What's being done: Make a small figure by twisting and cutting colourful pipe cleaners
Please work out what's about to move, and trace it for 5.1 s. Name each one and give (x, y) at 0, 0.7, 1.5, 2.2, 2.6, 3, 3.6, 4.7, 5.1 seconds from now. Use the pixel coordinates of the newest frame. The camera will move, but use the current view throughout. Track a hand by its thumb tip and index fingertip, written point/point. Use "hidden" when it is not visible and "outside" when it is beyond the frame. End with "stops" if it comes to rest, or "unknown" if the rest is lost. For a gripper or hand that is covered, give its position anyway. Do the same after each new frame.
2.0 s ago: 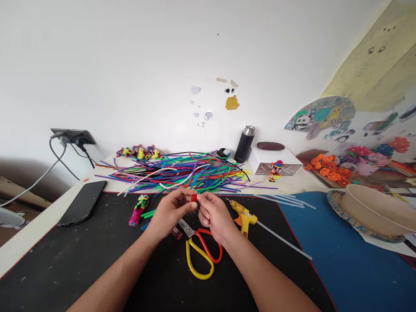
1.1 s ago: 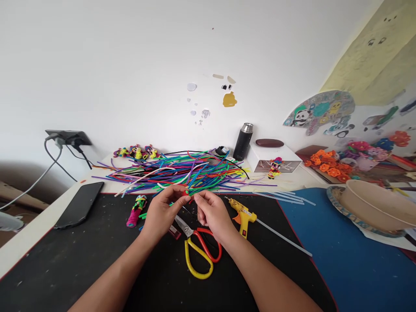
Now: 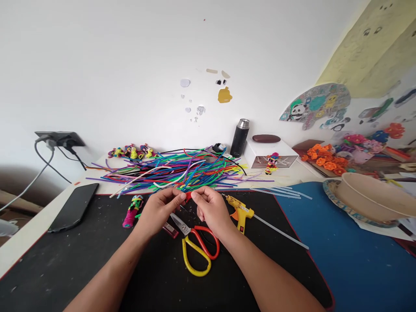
small folded red pipe cleaner piece: (188, 196) (189, 196) (188, 196) (188, 196) (189, 198) (187, 196) (188, 195) (207, 201) (207, 201)
left hand: (188, 194)/(184, 202) (190, 194)/(186, 202) (189, 196)/(189, 197) (190, 197)/(189, 194) (190, 198)/(188, 198) (190, 199)/(188, 192) (189, 194)/(189, 190) (202, 198)/(206, 199) (209, 209)/(208, 204)
right hand: (191, 191)/(194, 199) (191, 191)/(195, 199) (188, 195)/(191, 201) (189, 193)/(193, 199) (190, 194)/(193, 201) (191, 192)/(194, 199) (217, 173)/(214, 179) (222, 170)/(217, 177) (222, 170)/(216, 177)

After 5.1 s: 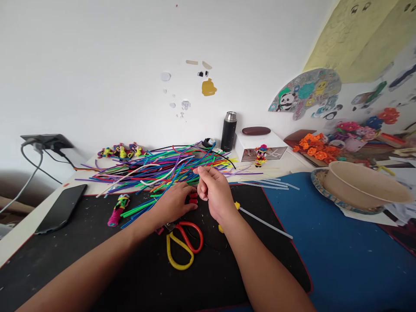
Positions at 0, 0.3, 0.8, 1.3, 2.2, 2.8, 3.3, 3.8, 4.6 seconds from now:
small folded red pipe cleaner piece: (194, 196) (194, 196) (194, 196) (190, 192) (182, 182) (182, 185) (186, 185) (194, 195) hidden
left hand: (196, 204)/(195, 199) (196, 204)/(195, 200) (186, 194)/(188, 191) (192, 196)/(193, 199) (184, 182)/(184, 181) (184, 186)/(184, 186) (188, 186)/(189, 183) (194, 193)/(195, 196) (194, 200)/(194, 199)
right hand: (199, 165)/(196, 173) (197, 167)/(194, 174) (196, 167)/(193, 175) (193, 169)/(191, 176) (190, 171)/(189, 179) (183, 176)/(188, 184) (192, 170)/(194, 177) (197, 166)/(197, 175) (189, 172)/(191, 180)

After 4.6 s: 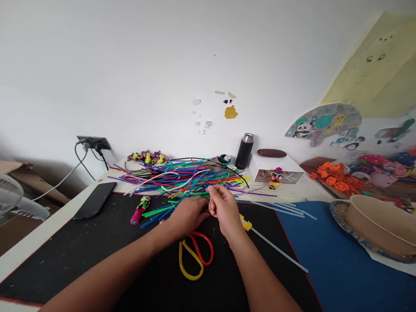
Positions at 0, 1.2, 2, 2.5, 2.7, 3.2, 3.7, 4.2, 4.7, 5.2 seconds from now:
left hand: (207, 211)/(207, 210) (173, 205)/(177, 204) (151, 195)/(153, 195) (154, 193)/(154, 191) (167, 193)/(169, 179) (201, 211)/(205, 192) (203, 260)/(215, 233) (172, 201)/(178, 196) (167, 235)/(166, 227) (154, 199)/(158, 202)
right hand: (209, 184)/(208, 191) (199, 192)/(200, 199) (200, 189)/(202, 196) (200, 190)/(201, 197) (201, 188)/(203, 196) (200, 189)/(202, 196) (199, 192)/(200, 198) (199, 192)/(199, 198) (197, 193)/(198, 200) (191, 199)/(193, 207)

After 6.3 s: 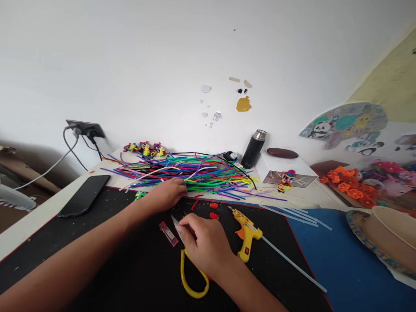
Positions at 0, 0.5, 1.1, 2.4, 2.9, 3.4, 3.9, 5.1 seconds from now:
pale pink pipe cleaner: hidden hidden hidden hidden hidden hidden (179, 148) (204, 196)
left hand: (184, 191)/(186, 196) (191, 174)/(191, 175) (176, 166)/(176, 167) (159, 172)/(162, 173) (169, 154)/(169, 157) (171, 165)/(169, 167) (173, 151)/(175, 152) (192, 199)/(196, 199)
right hand: (180, 227)/(180, 230) (175, 233)/(176, 236) (173, 238)/(174, 238) (173, 242)/(172, 243) (171, 245)/(172, 244) (170, 247)/(170, 240) (187, 215)/(186, 222) (210, 193)/(207, 200)

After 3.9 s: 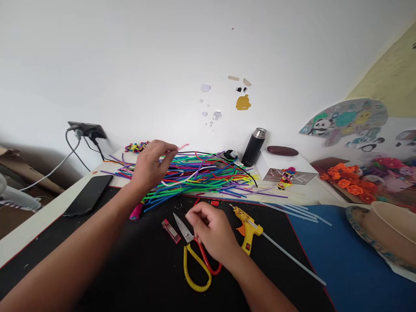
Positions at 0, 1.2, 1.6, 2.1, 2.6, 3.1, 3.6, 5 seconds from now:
scissors with red and yellow handles: (194, 249) (194, 249) (194, 249) (194, 249) (187, 252) (186, 254) (195, 252) (194, 216)
pale pink pipe cleaner: (180, 148) (205, 195) (200, 197) (199, 203) (193, 190) (192, 185) (191, 185) (179, 172)
left hand: (174, 151)/(176, 152) (194, 198)/(197, 198) (192, 199)/(200, 198) (190, 199)/(198, 200) (188, 192)/(194, 192) (187, 191)/(193, 191) (186, 188)/(191, 188) (177, 174)/(177, 176)
right hand: (189, 213)/(188, 220) (211, 191)/(208, 199) (203, 198)/(201, 204) (202, 202)/(201, 210) (192, 269)/(199, 249) (196, 274)/(193, 254) (189, 254)/(200, 244) (194, 211)/(183, 211)

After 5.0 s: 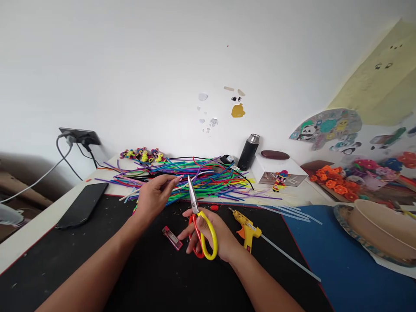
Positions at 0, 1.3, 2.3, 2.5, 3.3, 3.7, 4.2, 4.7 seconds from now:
scissors with red and yellow handles: (199, 219) (201, 221) (202, 221) (200, 223) (202, 223) (199, 225) (197, 227) (198, 229)
pale pink pipe cleaner: (180, 178) (182, 183) (183, 182) (182, 182) (180, 185) (178, 183) (176, 186) (172, 190)
left hand: (179, 179)/(178, 182) (181, 184)/(181, 185) (179, 184)/(179, 184) (178, 183)/(179, 186) (181, 186)/(173, 195) (174, 183)/(175, 190) (181, 182)/(176, 188) (170, 197)/(168, 200)
right hand: (198, 215)/(185, 216) (189, 215)/(189, 223) (188, 218)/(192, 223) (183, 224)/(188, 227) (188, 224)/(186, 228) (181, 227)/(184, 228) (183, 232)/(184, 226) (182, 229)/(182, 231)

